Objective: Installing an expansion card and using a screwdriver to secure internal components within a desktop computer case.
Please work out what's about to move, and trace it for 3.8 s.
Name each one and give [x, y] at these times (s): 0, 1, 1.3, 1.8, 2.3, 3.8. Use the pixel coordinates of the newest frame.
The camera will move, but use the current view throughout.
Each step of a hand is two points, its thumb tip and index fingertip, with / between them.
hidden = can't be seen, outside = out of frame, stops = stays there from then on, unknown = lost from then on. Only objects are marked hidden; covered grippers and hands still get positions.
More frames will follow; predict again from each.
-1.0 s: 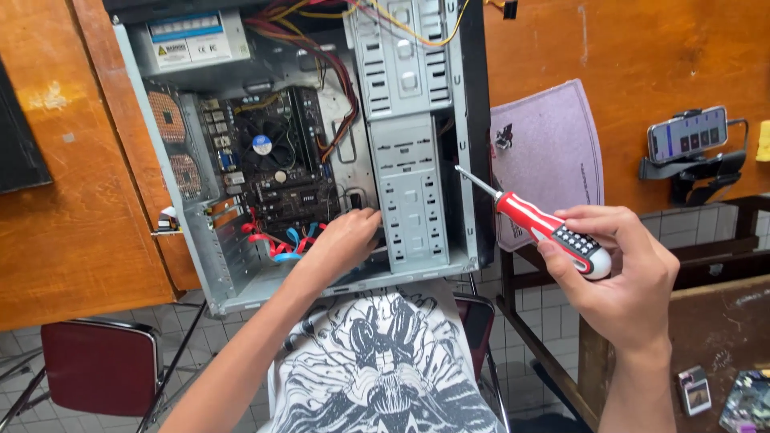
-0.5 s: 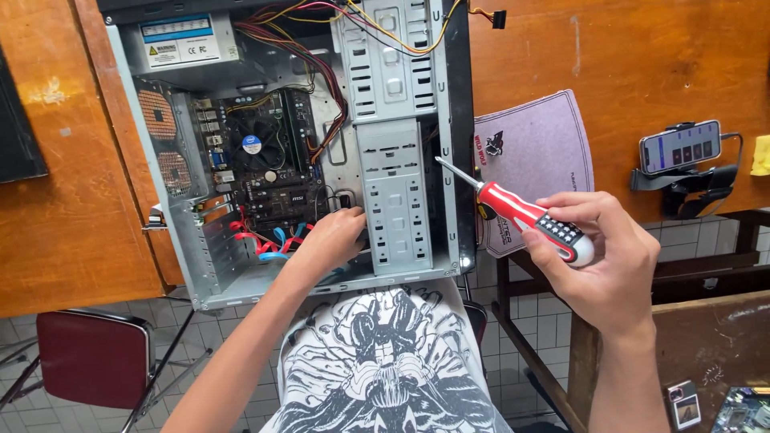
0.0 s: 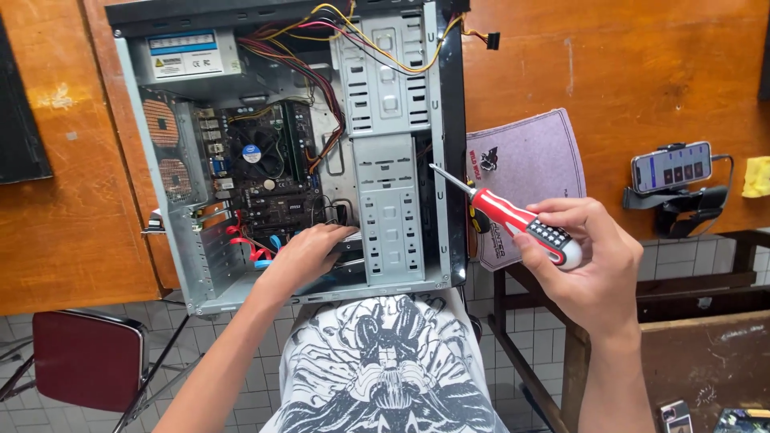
red and white screwdriver: [510, 218] [514, 214] [510, 213] [488, 211] [502, 210] [304, 255]
left hand: [330, 254]/[352, 229] [317, 257]/[334, 236] [324, 256]/[339, 238] [353, 253]/[349, 245] [348, 255]/[356, 240] [282, 252]/[300, 245]
right hand: [519, 241]/[543, 223] [526, 239]/[549, 215] [522, 236]/[543, 213] [499, 236]/[521, 205] [513, 233]/[535, 208] [340, 257]/[325, 238]

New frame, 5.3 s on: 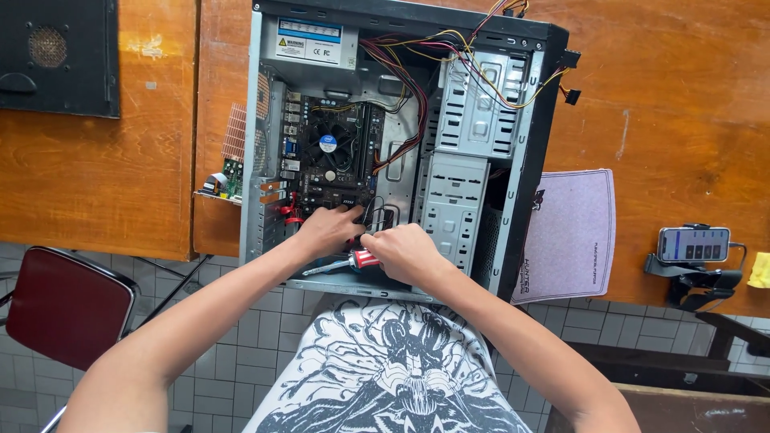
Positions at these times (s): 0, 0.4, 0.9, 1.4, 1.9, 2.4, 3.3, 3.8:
red and white screwdriver: [359, 259] [343, 259] [364, 232] [534, 195] [563, 220] [569, 227] stops
black and silver hard drive: hidden hidden [328, 238] [376, 198] [364, 199] [392, 221] [463, 195] [357, 100]
left hand: [346, 238]/[359, 233] [343, 242]/[359, 228] [317, 259]/[351, 231] [357, 212]/[358, 197] [346, 212]/[343, 203] [376, 232]/[383, 215] [415, 132]/[427, 119] [412, 132]/[419, 126]
right hand: [384, 263]/[371, 242] [368, 264]/[355, 244] [371, 246]/[362, 220] [493, 196]/[495, 202] [551, 236]/[566, 228] [449, 231]/[445, 187] [467, 219]/[472, 202] [381, 114]/[379, 105]

